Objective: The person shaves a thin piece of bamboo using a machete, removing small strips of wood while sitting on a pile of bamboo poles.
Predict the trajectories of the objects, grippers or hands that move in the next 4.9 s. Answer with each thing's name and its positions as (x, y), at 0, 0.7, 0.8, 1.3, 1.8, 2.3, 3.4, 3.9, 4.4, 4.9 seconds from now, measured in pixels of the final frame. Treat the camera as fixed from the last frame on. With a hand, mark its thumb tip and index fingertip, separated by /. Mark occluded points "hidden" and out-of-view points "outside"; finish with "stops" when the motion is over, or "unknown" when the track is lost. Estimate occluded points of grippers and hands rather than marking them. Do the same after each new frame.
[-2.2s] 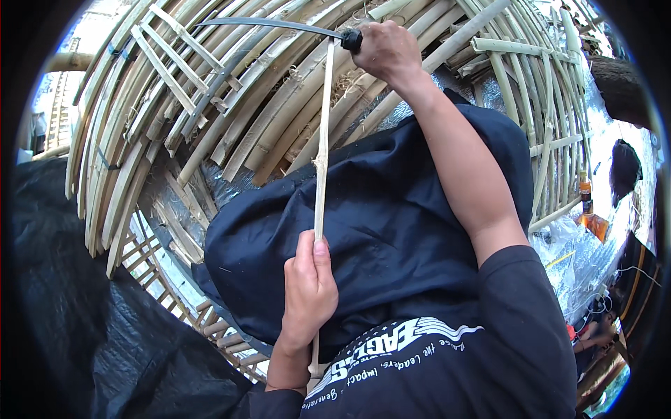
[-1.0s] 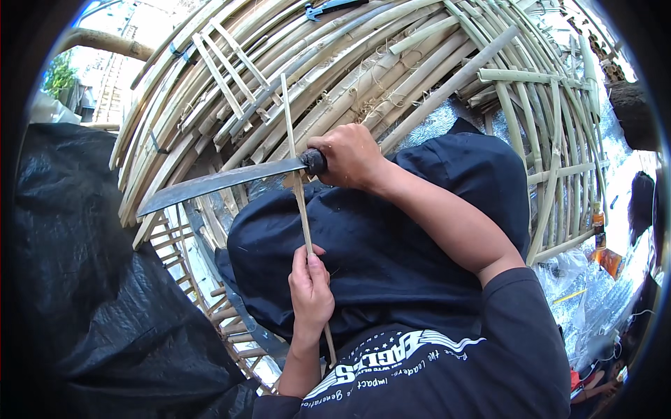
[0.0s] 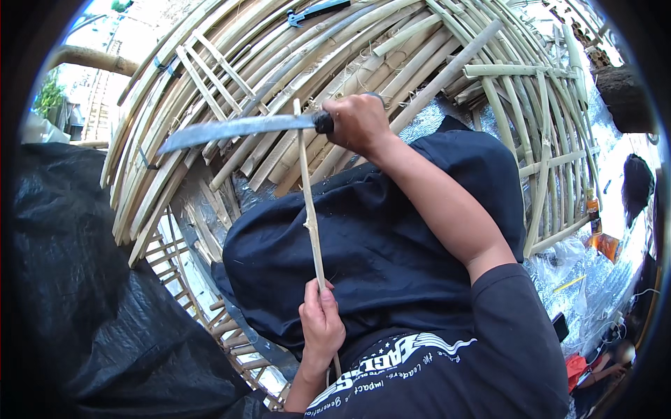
machete with dark handle: (270, 124) (248, 181) (248, 191) (283, 77) (251, 166) (263, 140) (273, 182) (279, 132) (271, 132) (301, 71)
thin bamboo strip: (313, 236) (291, 233) (292, 233) (318, 234) (296, 238) (316, 245) (312, 239) (320, 243) (316, 241) (311, 250)
left hand: (326, 286)/(332, 286) (305, 272)/(316, 267) (307, 273)/(316, 271) (328, 290)/(336, 291) (308, 272)/(322, 272) (325, 284)/(333, 285) (322, 287)/(330, 286) (330, 294)/(336, 292) (330, 299)/(337, 296) (325, 299)/(329, 292)
right hand: (328, 120)/(335, 116) (314, 169)/(314, 160) (312, 173)/(314, 165) (341, 95)/(343, 92) (320, 156)/(316, 148) (328, 135)/(329, 131) (327, 151)/(335, 144) (339, 118)/(344, 114) (333, 111)/(337, 106) (335, 100)/(349, 100)

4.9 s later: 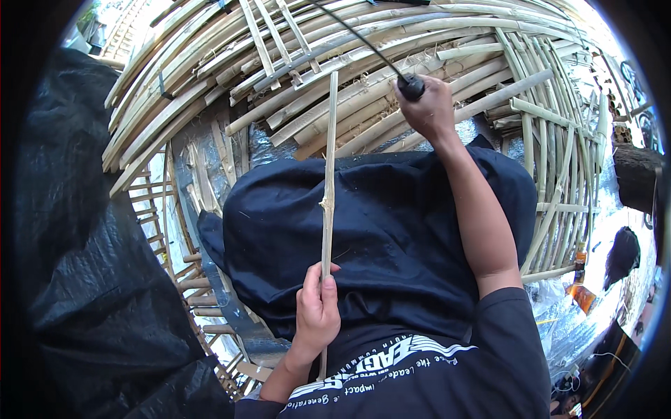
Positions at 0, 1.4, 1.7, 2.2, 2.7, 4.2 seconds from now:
machete with dark handle: (369, 45) (281, 125) (288, 136) (299, 118) (303, 119) (283, 140)
left hand: (331, 277)/(334, 271) (333, 278)/(337, 270) (337, 278)/(334, 269) (340, 281)/(330, 265) (339, 284)/(328, 266) (331, 286)/(319, 270)
right hand: (393, 83)/(403, 88) (357, 136)/(357, 126) (357, 134)/(365, 128) (366, 120)/(379, 118) (366, 113)/(380, 111) (348, 139)/(356, 134)

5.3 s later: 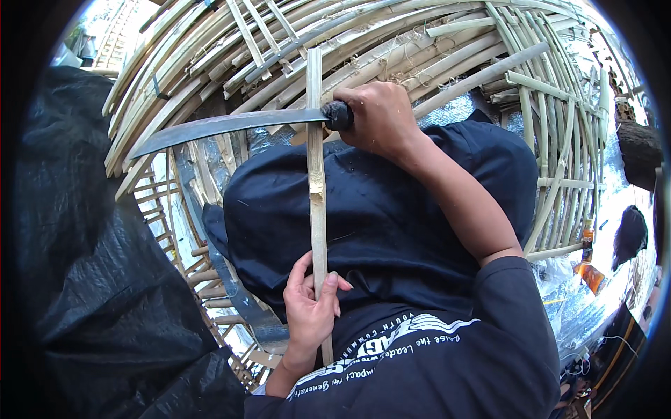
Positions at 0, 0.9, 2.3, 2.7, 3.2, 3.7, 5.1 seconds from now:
machete with dark handle: (262, 118) (301, 68) (255, 129) (249, 190) (264, 194) (283, 79) (263, 113)
thin bamboo strip: (318, 206) (331, 210) (298, 205) (295, 208) (304, 211) (334, 216) (288, 189)
left hand: (331, 270)/(326, 253) (335, 277)/(339, 267) (313, 258)/(321, 259) (309, 257)/(320, 260) (318, 266)/(326, 269) (337, 272)/(347, 274) (284, 210)/(312, 211)
right hand: (344, 118)/(341, 106) (371, 70)/(375, 66) (331, 127)/(333, 116) (318, 172)/(320, 159) (318, 160)/(329, 158) (351, 97)/(357, 91) (340, 122)/(332, 109)

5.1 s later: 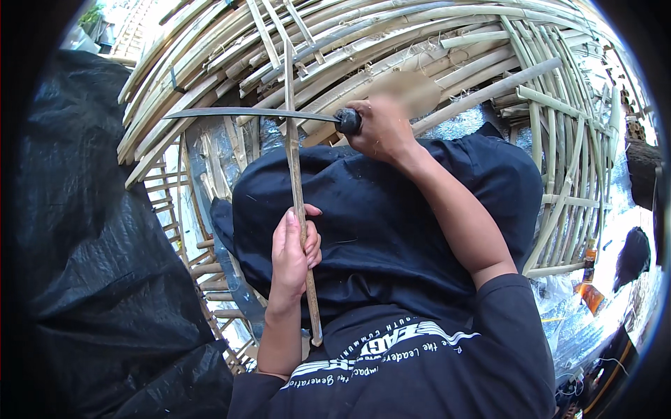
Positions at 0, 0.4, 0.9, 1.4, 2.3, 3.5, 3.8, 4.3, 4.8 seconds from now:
machete with dark handle: (278, 113) (262, 156) (263, 176) (289, 97) (318, 54) (268, 129) (268, 129) (269, 129) (274, 119)
thin bamboo strip: (297, 189) (299, 180) (307, 190) (324, 198) (252, 204) (308, 186) (311, 185) (313, 179) (304, 183)
left hand: (291, 209)/(318, 212) (299, 197)/(318, 201) (309, 194)/(322, 201) (325, 206)/(339, 210) (255, 221)/(270, 217) (312, 208)/(320, 203) (318, 212)/(324, 208) (319, 210)/(327, 204) (311, 216)/(320, 211)
right hand: (352, 127)/(345, 114) (337, 158)/(335, 143) (329, 167)/(333, 160) (356, 120)/(359, 115) (339, 110)/(354, 113) (337, 145)/(341, 135) (342, 146)/(343, 136) (340, 135)/(352, 132) (347, 132)/(354, 124)

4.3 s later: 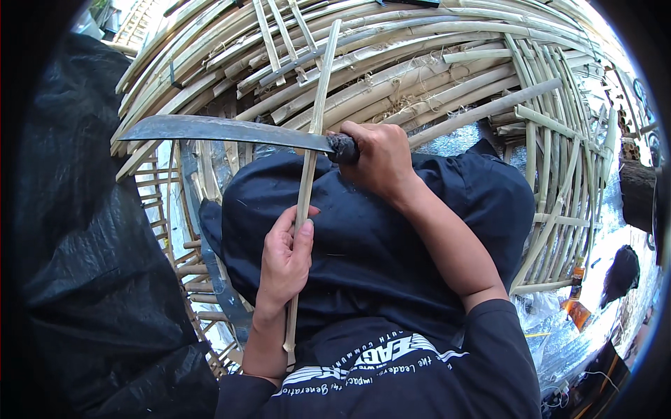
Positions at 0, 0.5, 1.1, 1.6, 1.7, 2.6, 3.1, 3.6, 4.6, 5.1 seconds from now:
machete with dark handle: (264, 134) (269, 124) (262, 158) (263, 168) (266, 166) (338, 47) (344, 53) (271, 160) (443, 35) (399, 38)
thin bamboo strip: (305, 189) (296, 192) (297, 187) (301, 194) (304, 196) (357, 204) (300, 196) (311, 201) (341, 209) (347, 198)
left hand: (310, 221)/(318, 214) (301, 226)/(310, 221) (295, 234)/(303, 240) (304, 243)/(312, 251) (307, 247)/(316, 256) (342, 265)/(344, 269) (305, 251)/(317, 256) (319, 264)/(327, 270) (338, 274)/(340, 276) (339, 260)/(340, 260)
right hand: (335, 145)/(348, 143) (343, 142)/(351, 135) (334, 169)/(339, 155) (336, 169)/(337, 159) (338, 166)/(339, 157) (396, 94)/(396, 89) (384, 98)/(393, 102) (348, 158)/(347, 145) (433, 77)/(443, 88) (391, 80)/(406, 98)

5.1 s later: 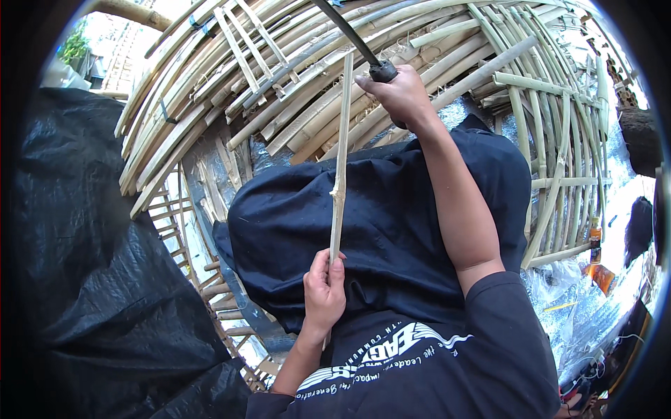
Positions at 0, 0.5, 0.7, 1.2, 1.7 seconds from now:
machete with dark handle: (353, 37) (376, 26) (382, 27) (374, 30) (367, 37)
left hand: (340, 259)/(342, 258) (332, 235)/(334, 234) (336, 240)/(334, 238) (334, 242)/(333, 240) (326, 232)/(329, 231)
right hand: (355, 79)/(375, 92) (361, 66)/(366, 82) (364, 66)/(366, 78) (361, 72)/(363, 80) (355, 77)/(360, 87)

